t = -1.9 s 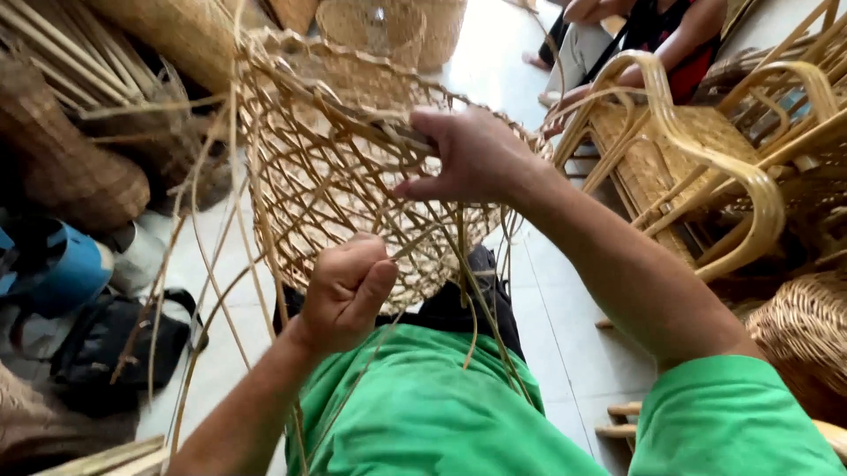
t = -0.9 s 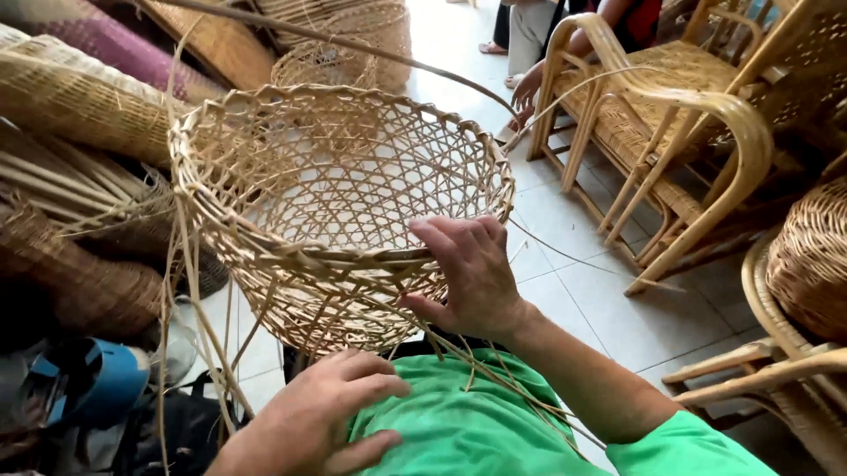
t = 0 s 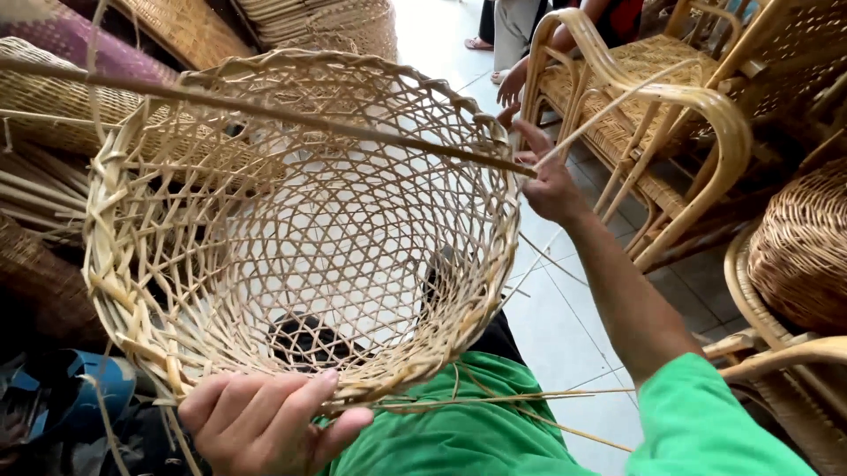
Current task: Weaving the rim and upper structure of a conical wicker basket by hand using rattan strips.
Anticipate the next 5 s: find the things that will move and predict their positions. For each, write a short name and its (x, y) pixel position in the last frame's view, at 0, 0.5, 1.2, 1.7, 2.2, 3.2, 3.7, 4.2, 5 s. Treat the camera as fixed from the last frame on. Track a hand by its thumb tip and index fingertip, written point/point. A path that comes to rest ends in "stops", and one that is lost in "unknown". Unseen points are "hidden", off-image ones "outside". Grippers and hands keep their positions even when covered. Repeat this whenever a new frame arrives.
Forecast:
conical open-weave wicker basket: (304, 227) (303, 184) (250, 207) (252, 192) (192, 31) (245, 194) (100, 134) (177, 97) (268, 208)
long rattan strip: (611, 106) (598, 131) (564, 330) (574, 287) (550, 241) (562, 281) (493, 204) (513, 278) (507, 370)
left hand: (372, 414)/(331, 374) (189, 264)/(142, 216) (329, 329)/(292, 302) (268, 280)/(276, 265) (185, 95)/(178, 93) (259, 291)/(269, 272) (166, 199)/(164, 199) (194, 207)/(183, 193) (280, 320)/(284, 322)
right hand: (512, 170)/(509, 131) (458, 206)/(456, 199) (367, 278)/(373, 263) (383, 227)/(369, 215) (301, 57)/(328, 65) (403, 393)/(390, 357) (301, 203)/(315, 182) (294, 217)/(280, 194) (413, 327)/(406, 275)

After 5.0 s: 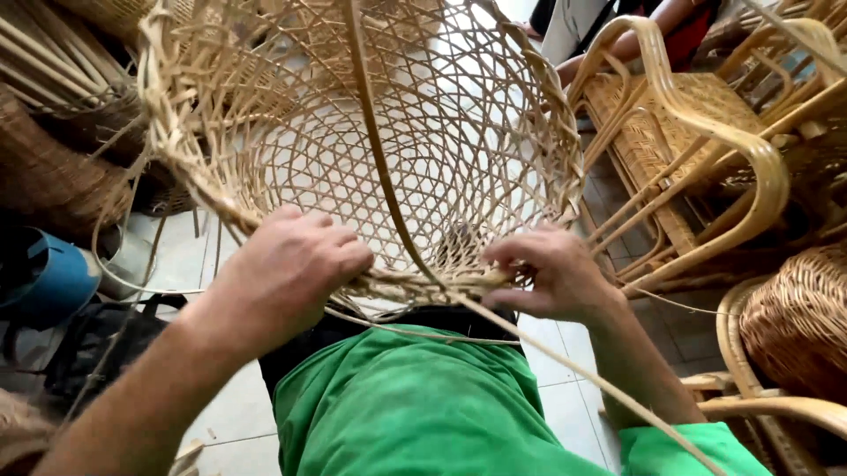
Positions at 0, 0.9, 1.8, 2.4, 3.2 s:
conical open-weave wicker basket: (364, 145) (346, 141) (339, 148) (337, 142) (356, 143)
long rattan strip: (589, 377) (571, 392) (568, 387) (606, 358) (543, 253)
left hand: (343, 269)/(347, 272) (337, 291)/(342, 288) (363, 309)/(338, 276) (377, 290)/(361, 246) (411, 249)/(393, 212)
right hand: (488, 310)/(489, 255) (537, 249)/(490, 217) (506, 253)/(466, 235) (464, 264)/(479, 256) (548, 413)/(536, 371)

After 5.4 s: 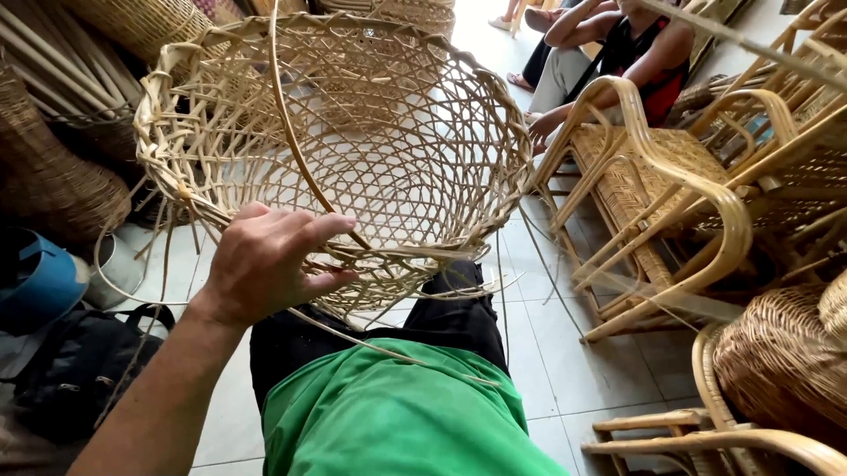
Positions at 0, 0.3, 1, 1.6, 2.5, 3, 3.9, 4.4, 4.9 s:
conical open-weave wicker basket: (337, 159) (343, 160) (327, 170) (319, 179) (322, 180) (333, 170) (334, 148) (341, 153) (354, 147)
long rattan strip: hidden hidden (561, 115) (529, 156) (499, 157) (498, 143) (505, 120) (475, 274) (475, 309)
left hand: (360, 274)/(357, 224) (367, 280)/(372, 237) (360, 280)/(352, 223) (367, 275)/(355, 226) (374, 279)/(360, 225) (376, 271)/(361, 208) (390, 238)/(391, 185) (393, 202)/(383, 143) (400, 240)/(391, 187)

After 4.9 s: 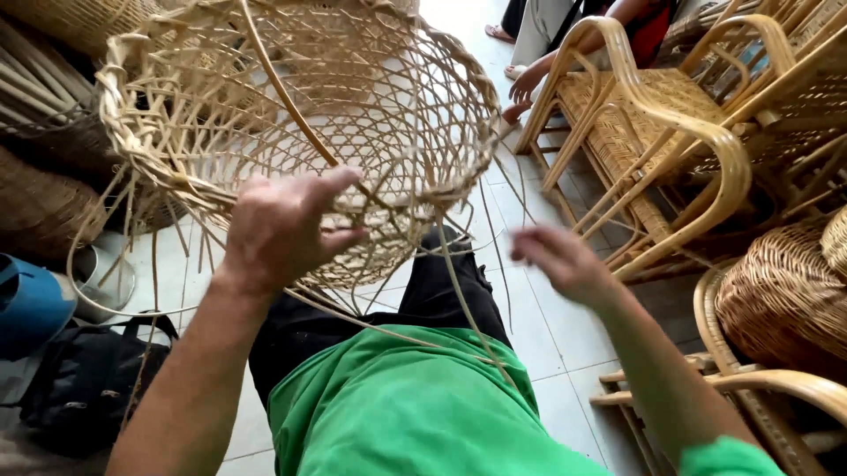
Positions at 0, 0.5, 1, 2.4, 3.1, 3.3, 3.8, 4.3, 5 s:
conical open-weave wicker basket: (304, 132) (302, 137) (303, 146) (281, 147) (266, 164) (275, 164) (267, 149) (272, 147) (266, 134)
long rattan strip: (461, 294) (452, 296) (454, 288) (469, 289) (455, 285) (453, 310) (446, 359) (521, 337) (450, 376)
left hand: (373, 228)/(352, 173) (361, 256)/(357, 210) (366, 238)/(365, 184) (363, 223)/(358, 132) (372, 227)/(343, 138) (367, 213)/(348, 136) (355, 227)/(353, 181) (361, 212)/(366, 180) (414, 234)/(353, 196)
right hand: (521, 258)/(506, 247) outside (439, 267)/(429, 258) (458, 307)/(442, 289) (446, 316)/(439, 307) (432, 357)/(450, 338) (455, 444)/(482, 427) (432, 290)/(405, 257) (374, 342)/(384, 273)

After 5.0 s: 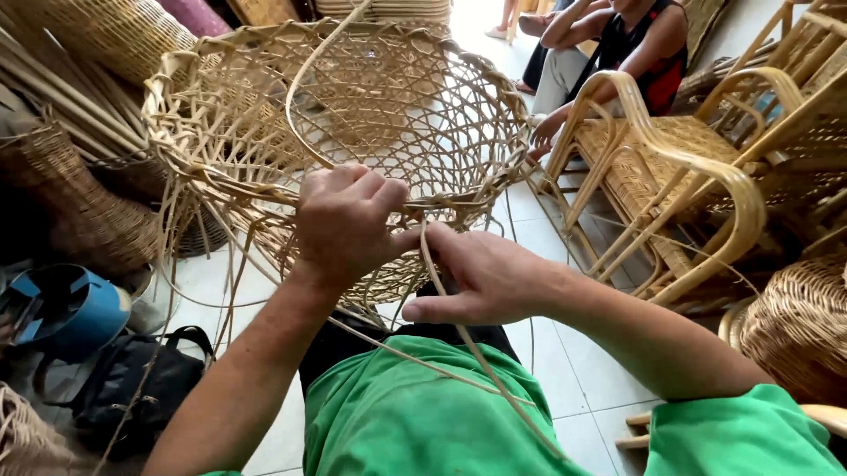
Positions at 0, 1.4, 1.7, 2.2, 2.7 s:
conical open-weave wicker basket: (337, 152) (346, 165) (362, 167) (399, 165) (409, 165)
long rattan strip: (470, 344) (365, 350) (217, 230) (159, 194) (257, 286)
left hand: (443, 233)/(397, 201) (378, 381)/(352, 354) (217, 270)/(228, 261) (104, 194)/(125, 189) (303, 282)/(322, 314)
right hand: (410, 308)/(418, 262) (399, 173)/(389, 165) (379, 153)/(375, 151) (378, 152)/(374, 150) (393, 169)/(385, 159)

